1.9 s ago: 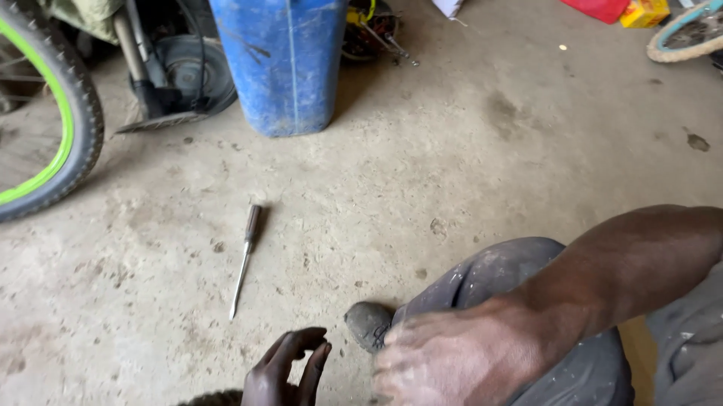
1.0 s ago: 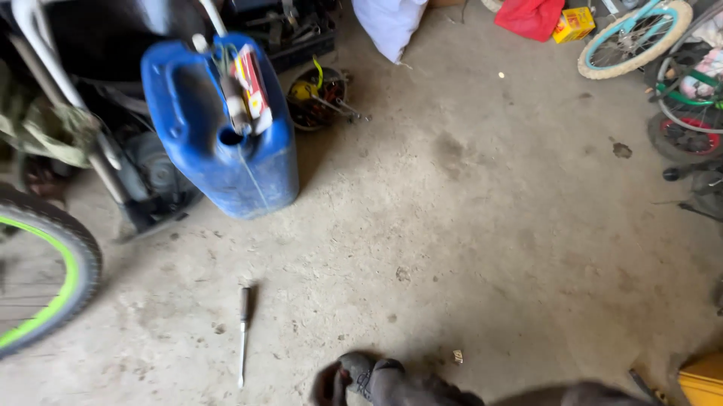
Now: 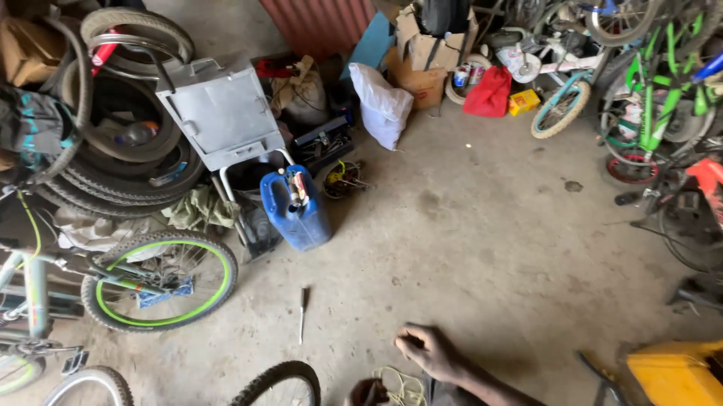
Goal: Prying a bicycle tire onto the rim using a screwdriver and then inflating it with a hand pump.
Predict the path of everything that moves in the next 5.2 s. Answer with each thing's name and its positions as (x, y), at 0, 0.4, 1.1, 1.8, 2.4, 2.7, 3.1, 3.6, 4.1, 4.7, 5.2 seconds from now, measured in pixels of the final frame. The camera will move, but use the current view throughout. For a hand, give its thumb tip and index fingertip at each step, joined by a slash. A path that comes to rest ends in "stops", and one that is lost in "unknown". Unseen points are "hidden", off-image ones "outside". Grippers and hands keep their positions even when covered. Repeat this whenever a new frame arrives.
thin whitish plastic strip: (436, 114) (436, 114) (436, 114) (436, 114) (436, 114) (436, 114) (408, 130) (422, 102) (476, 100) (507, 105) (486, 81)
left hand: (377, 381)/(380, 381) (411, 329)/(415, 330) (528, 183)/(526, 195) (470, 102)/(471, 112) (473, 116)/(468, 112) (465, 116)/(455, 110) (455, 111)/(449, 111) (424, 124)/(430, 118) (475, 111)/(468, 117) (518, 125)/(516, 130) (498, 98)/(497, 102)
right hand: (400, 340)/(400, 346) (464, 286)/(461, 292) (560, 155)/(548, 153) (486, 133)/(483, 137) (433, 130)/(429, 128) (422, 126)/(418, 121) (415, 130)/(412, 127) (430, 101)/(421, 108) (468, 107)/(463, 119) (482, 101)/(482, 108) (466, 80)/(458, 97)

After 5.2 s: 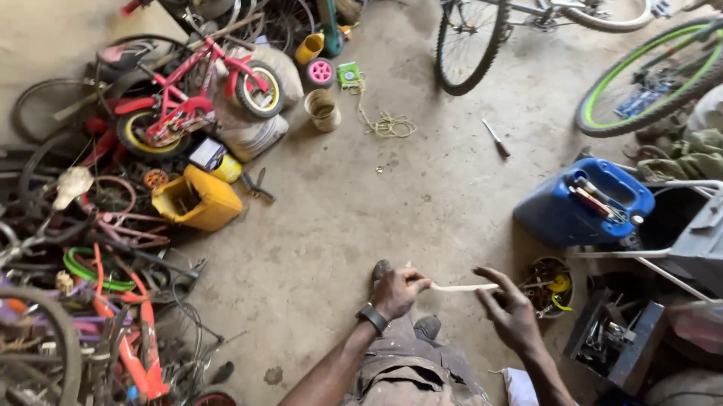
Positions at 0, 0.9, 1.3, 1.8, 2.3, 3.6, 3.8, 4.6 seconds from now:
floor pump with beige barrel and black hose: (583, 153) (583, 153) (583, 153) (583, 153) (583, 153) (644, 201) (635, 195) (562, 129)
thin whitish plastic strip: (452, 288) (388, 248) (370, 214) (455, 168) (579, 72) outside outside (628, 50)
left hand: (427, 281)/(426, 283) (355, 247)/(357, 247) (343, 211)/(343, 212) (435, 180)/(433, 182) (519, 81)/(526, 57) (711, 80)/(705, 84) (685, 85)/(677, 89) (587, 61)/(582, 69)
right hand: (478, 296)/(477, 270) (435, 270)/(433, 269) (427, 241)/(430, 229) (457, 196)/(453, 192) (559, 120)/(557, 120) (687, 175)/(678, 191) (693, 174)/(685, 184) (621, 71)/(630, 70)

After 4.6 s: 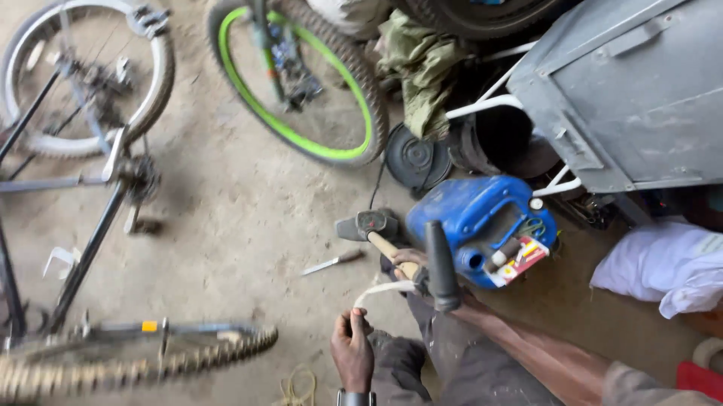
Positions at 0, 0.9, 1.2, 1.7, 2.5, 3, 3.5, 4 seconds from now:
floor pump with beige barrel and black hose: (398, 257) outside outside outside outside outside outside outside
thin whitish plastic strip: (382, 289) outside outside outside outside outside outside outside
left hand: (360, 311)/(369, 314) outside outside outside outside outside outside outside
right hand: (399, 276)/(397, 256) outside outside outside outside outside outside outside

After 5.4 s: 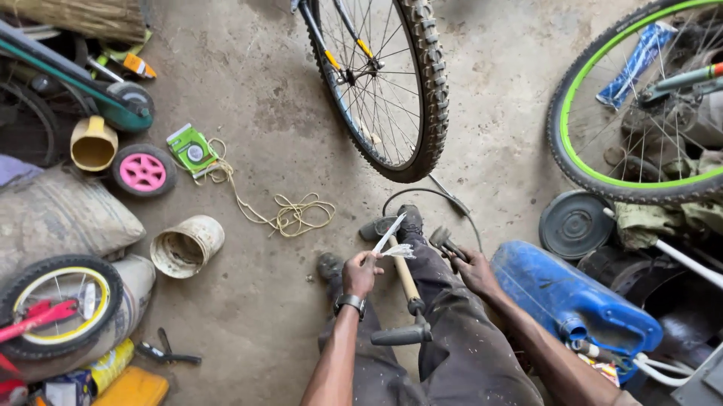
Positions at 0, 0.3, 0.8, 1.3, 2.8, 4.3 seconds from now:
floor pump with beige barrel and black hose: (407, 280) (409, 259) (399, 252) (366, 244) stops
thin whitish plastic strip: (390, 237) (374, 220) (381, 163) hidden hidden (394, 124)
left hand: (374, 257)/(382, 257) (357, 237)/(364, 238) (359, 162)/(360, 168) (384, 145)/(386, 148) (381, 112)/(379, 112) (377, 124)/(380, 129)
right hand: (451, 258)/(450, 267) (447, 235)/(446, 231) (434, 199)/(434, 191) (384, 153)/(385, 140) (391, 114)/(392, 103) (423, 130)/(427, 121)

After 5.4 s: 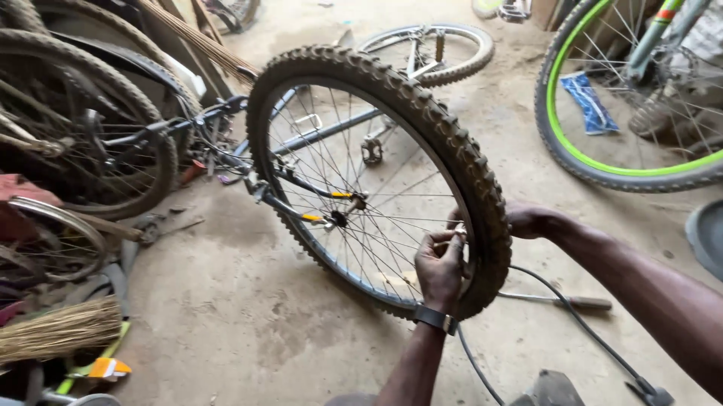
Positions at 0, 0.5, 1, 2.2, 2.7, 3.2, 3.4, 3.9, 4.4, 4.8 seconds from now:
left hand: (458, 234)/(455, 236) (451, 235)/(450, 245) (457, 237)/(454, 245) (458, 242)/(450, 251) (461, 242)/(453, 253) (461, 247)/(455, 251) (461, 248)/(461, 249) (448, 236)/(451, 237) (454, 233)/(454, 230) (454, 229)/(454, 227)
right hand: (476, 227)/(468, 228) (482, 231)/(475, 233) (483, 230)/(487, 233) (484, 233)/(486, 226) (489, 239)/(482, 230) (491, 238)/(484, 233) (486, 234)/(482, 227) (487, 237)/(484, 232) (487, 230)/(480, 227) (489, 235)/(486, 236)

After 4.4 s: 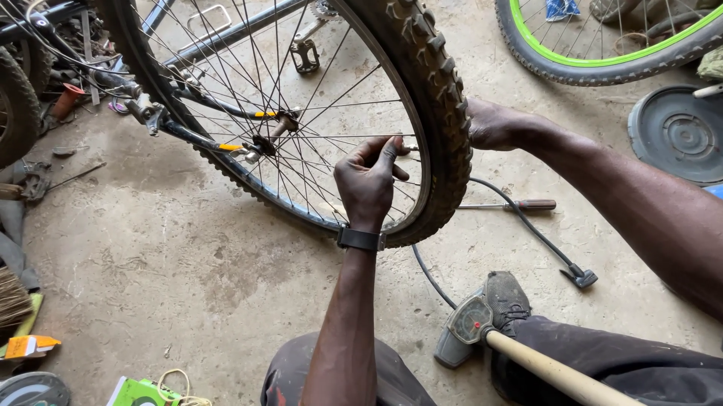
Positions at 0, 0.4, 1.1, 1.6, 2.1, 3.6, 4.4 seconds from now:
left hand: (401, 141)/(402, 138) (402, 136)/(402, 135) (406, 136)/(407, 137) (405, 153)/(406, 153) (408, 158)/(407, 155) (397, 146)/(403, 140) (404, 159)/(408, 150)
right hand: (443, 137)/(436, 134) (445, 143)/(442, 145) (430, 153)/(434, 135) (436, 117)/(447, 127) (435, 102)/(433, 99) (461, 86)/(456, 83) (476, 103)/(474, 103)

